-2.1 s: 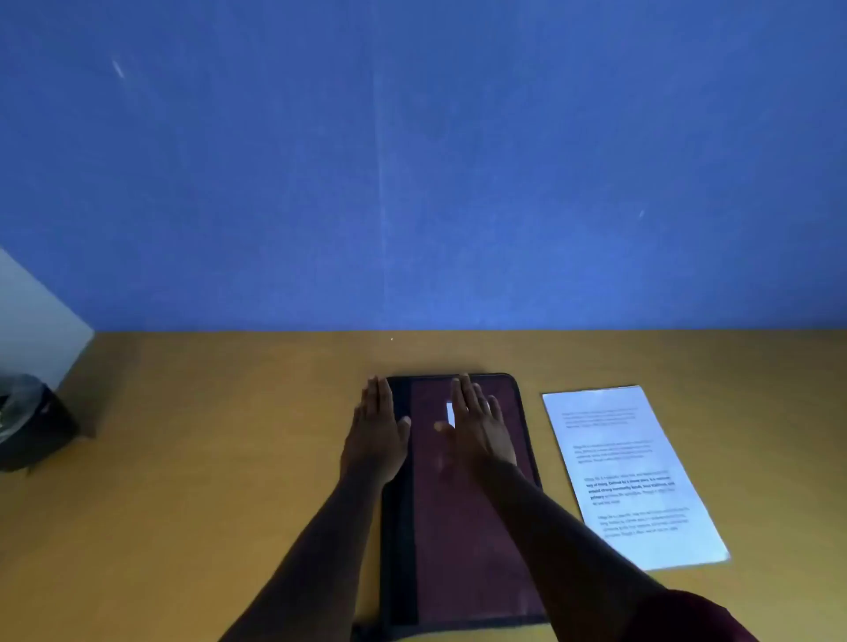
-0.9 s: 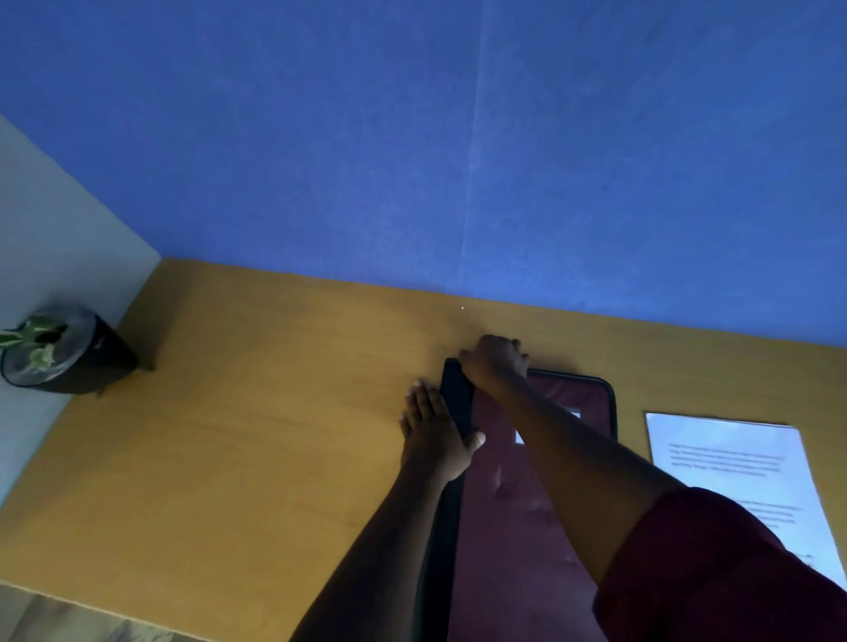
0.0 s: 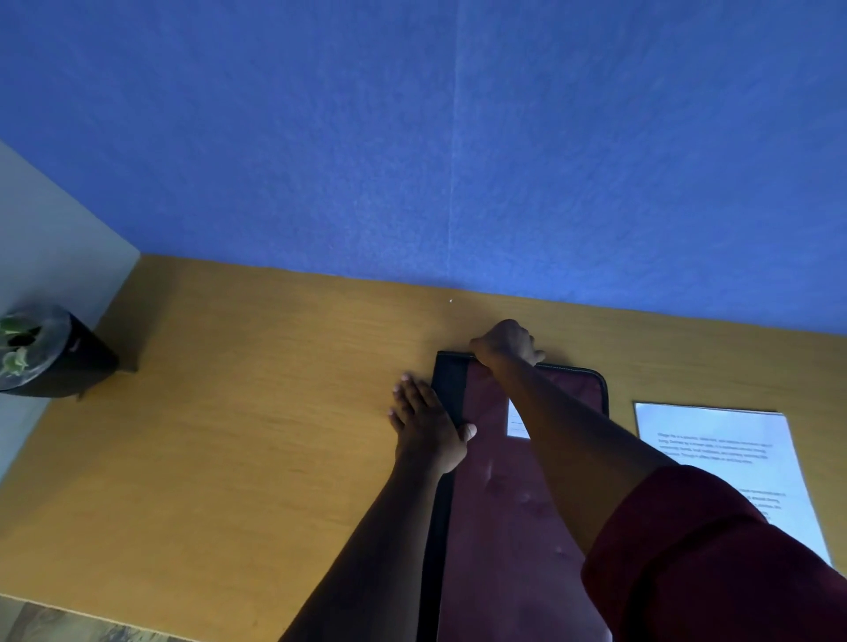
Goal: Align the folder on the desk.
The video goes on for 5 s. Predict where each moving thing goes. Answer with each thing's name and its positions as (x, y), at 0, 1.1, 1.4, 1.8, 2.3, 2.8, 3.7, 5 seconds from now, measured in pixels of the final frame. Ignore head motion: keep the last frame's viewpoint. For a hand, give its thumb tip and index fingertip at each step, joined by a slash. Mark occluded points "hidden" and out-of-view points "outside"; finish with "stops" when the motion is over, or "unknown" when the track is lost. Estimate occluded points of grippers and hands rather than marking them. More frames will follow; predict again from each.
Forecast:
maroon zip folder: (519, 496) (513, 508) (514, 507) (512, 506) (511, 504) (516, 504) (520, 511) (521, 535)
left hand: (473, 424)/(413, 379) (473, 424)/(414, 380) (474, 426)/(415, 381) (474, 425)/(417, 380) (474, 424)/(416, 381) (470, 451)/(418, 404) (453, 537)/(406, 475) (421, 641)/(399, 571)
right hand: (476, 344)/(493, 344) (626, 369)/(629, 375) (615, 388)/(604, 362) (618, 383)/(610, 378) (627, 411)/(621, 409) (644, 464)/(634, 463) (651, 551)/(637, 536) outside

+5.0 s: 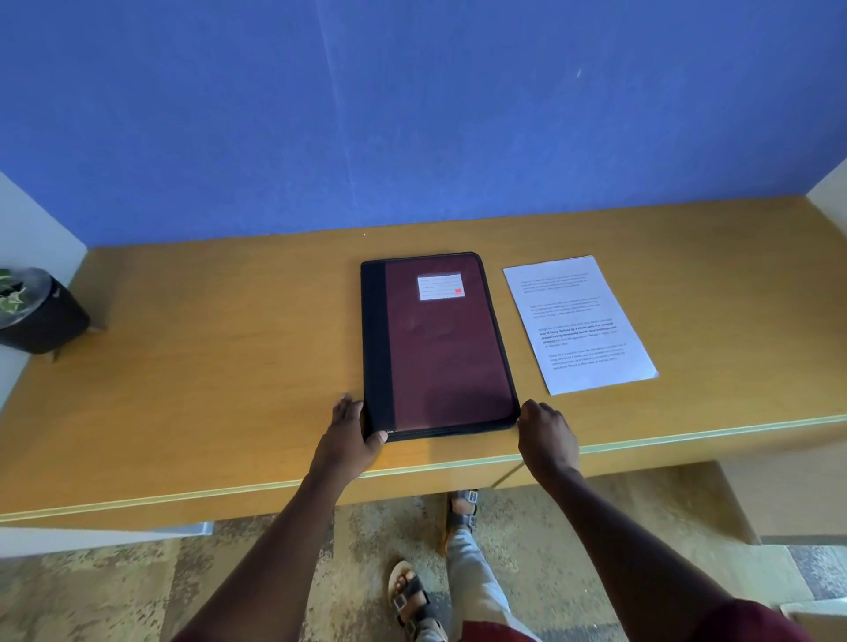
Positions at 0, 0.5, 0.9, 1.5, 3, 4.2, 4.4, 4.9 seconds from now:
left hand: (383, 431)/(359, 400) (383, 438)/(358, 408) (421, 445)/(425, 440) (474, 449)/(483, 445) (393, 448)/(390, 454) (447, 382)/(443, 364) (477, 374)/(472, 357) (514, 362)/(473, 321)
right hand: (531, 422)/(526, 424) (494, 438)/(490, 454) (486, 444)/(483, 457) (479, 441)/(482, 454) (495, 427)/(489, 438) (509, 385)/(506, 398) (510, 374)/(507, 385) (511, 342)/(504, 355)

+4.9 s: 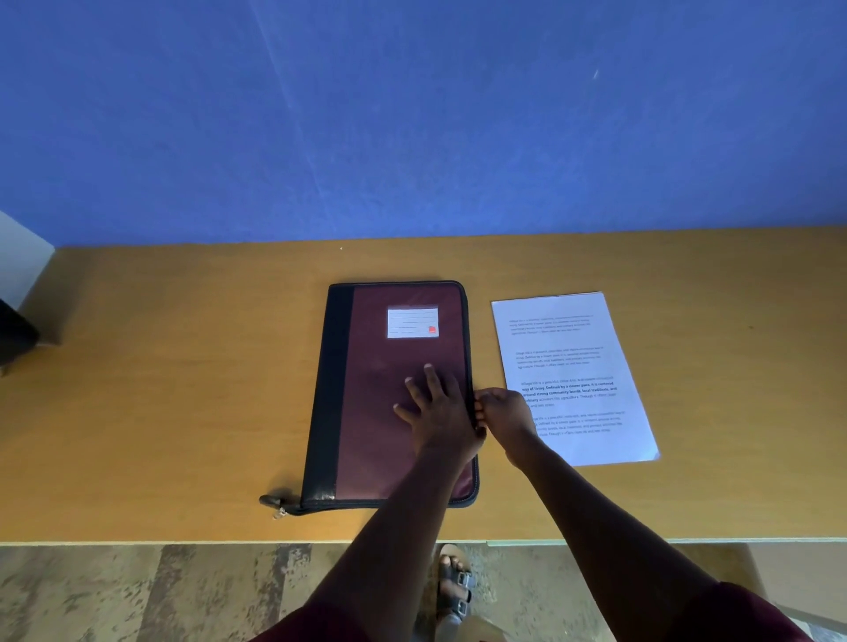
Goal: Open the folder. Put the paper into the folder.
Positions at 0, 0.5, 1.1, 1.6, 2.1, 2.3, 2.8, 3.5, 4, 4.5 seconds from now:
maroon zip folder: (393, 389) (395, 388) (394, 388) (315, 400) (305, 399) stops
left hand: (484, 426)/(443, 370) (485, 427)/(456, 361) (413, 362)/(411, 303) (199, 330)/(216, 276) (168, 371)/(148, 329) (190, 386)/(160, 344) (215, 399)/(177, 360) (230, 382)/(217, 340) (363, 355)/(349, 317) (493, 367)/(484, 322)
right hand: (484, 401)/(475, 414) (485, 396)/(474, 405) (455, 419)/(462, 399) (442, 418)/(460, 384) (436, 419)/(455, 397) (437, 419)/(456, 399) (448, 417)/(461, 388) (463, 398)/(465, 372) (539, 377)/(542, 352) (605, 375)/(622, 355)

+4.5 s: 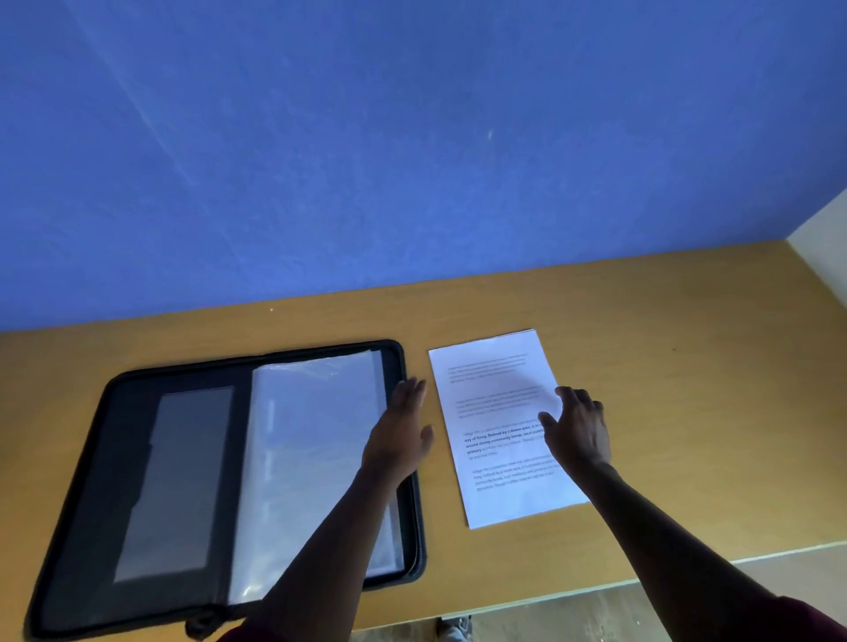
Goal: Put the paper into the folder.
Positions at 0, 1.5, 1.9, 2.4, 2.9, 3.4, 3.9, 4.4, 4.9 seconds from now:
stack of printed white paper: (510, 425) (511, 425) (514, 424) (516, 424) (515, 424) (521, 418) (520, 342) (519, 345) (513, 336)
left hand: (433, 423)/(421, 377) (462, 393)/(460, 404) (473, 391)/(457, 393) (477, 386)/(456, 393) (485, 403)/(483, 401) (490, 395)/(487, 390) (480, 350)/(482, 343) (474, 356)/(473, 345) (466, 357)/(464, 350)
right hand: (545, 418)/(560, 394) (542, 427)/(562, 402) (542, 428)/(563, 402) (542, 428)/(563, 402) (542, 426)/(563, 399) (540, 421)/(565, 394) (556, 355)/(559, 340) (547, 365)/(547, 357) (539, 362)/(535, 356)

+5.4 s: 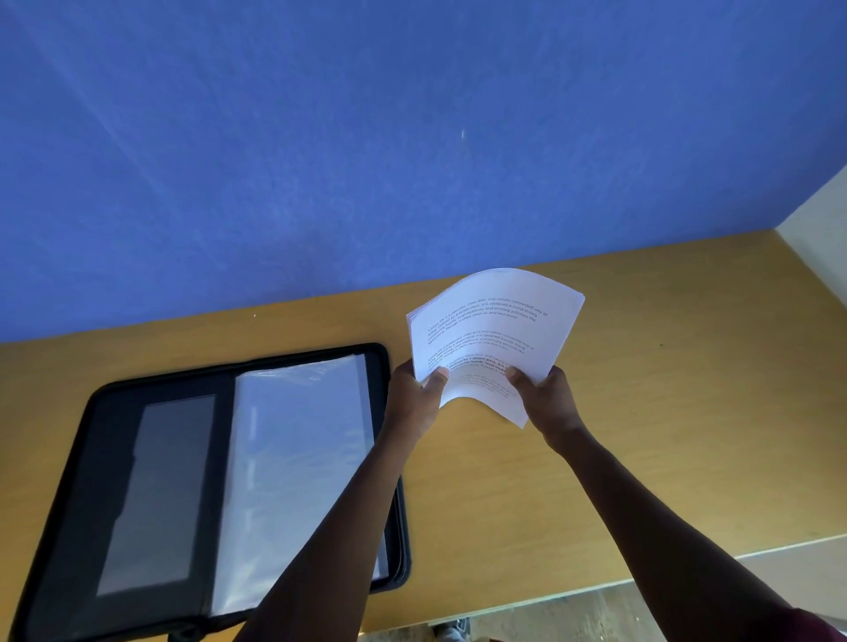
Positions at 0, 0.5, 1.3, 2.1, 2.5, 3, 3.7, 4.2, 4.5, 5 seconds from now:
stack of printed white paper: (488, 343) (488, 341) (401, 363) (326, 276) (307, 251) (289, 243) (272, 269) (293, 285) stops
left hand: (440, 369)/(441, 360) (441, 362)/(440, 364) (361, 372)/(362, 353) (242, 349)/(255, 348) (262, 384)/(259, 359) (262, 385)/(258, 378) (277, 377)/(280, 375) (271, 380)/(273, 377) (248, 384)/(248, 380) (237, 380)/(238, 380)
right hand: (510, 371)/(506, 367) (511, 370)/(504, 367) (434, 366)/(429, 346) (356, 288)/(355, 267) (336, 264)/(335, 249) (315, 259)/(317, 246) (298, 282)/(298, 271) (317, 291)/(316, 278) (316, 291)/(314, 275) (312, 290)/(309, 275)

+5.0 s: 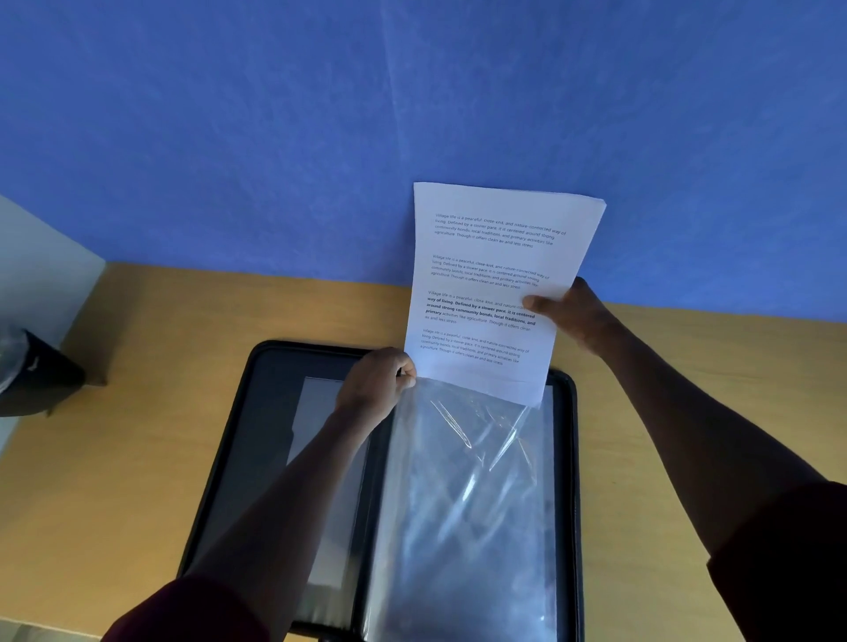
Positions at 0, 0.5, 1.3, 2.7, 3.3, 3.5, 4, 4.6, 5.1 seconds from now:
stack of printed white paper: (494, 293) (489, 295) (495, 307) (481, 330) (483, 331) (479, 331) (479, 330) (482, 324) (483, 322)
left hand: (408, 380)/(411, 383) (402, 377)/(408, 380) (419, 379)/(418, 379) (424, 379)/(423, 379) (428, 381)/(425, 378) (420, 348)/(409, 324) (415, 327)/(416, 332) (418, 322)/(423, 325) (421, 319)/(426, 317)
right hand: (521, 302)/(521, 283) (518, 300)/(519, 279) (523, 316)/(526, 298) (503, 351)/(503, 331) (507, 343)/(506, 328) (508, 343)/(504, 326) (506, 338)/(502, 319) (508, 318)/(507, 304) (517, 302)/(519, 289)

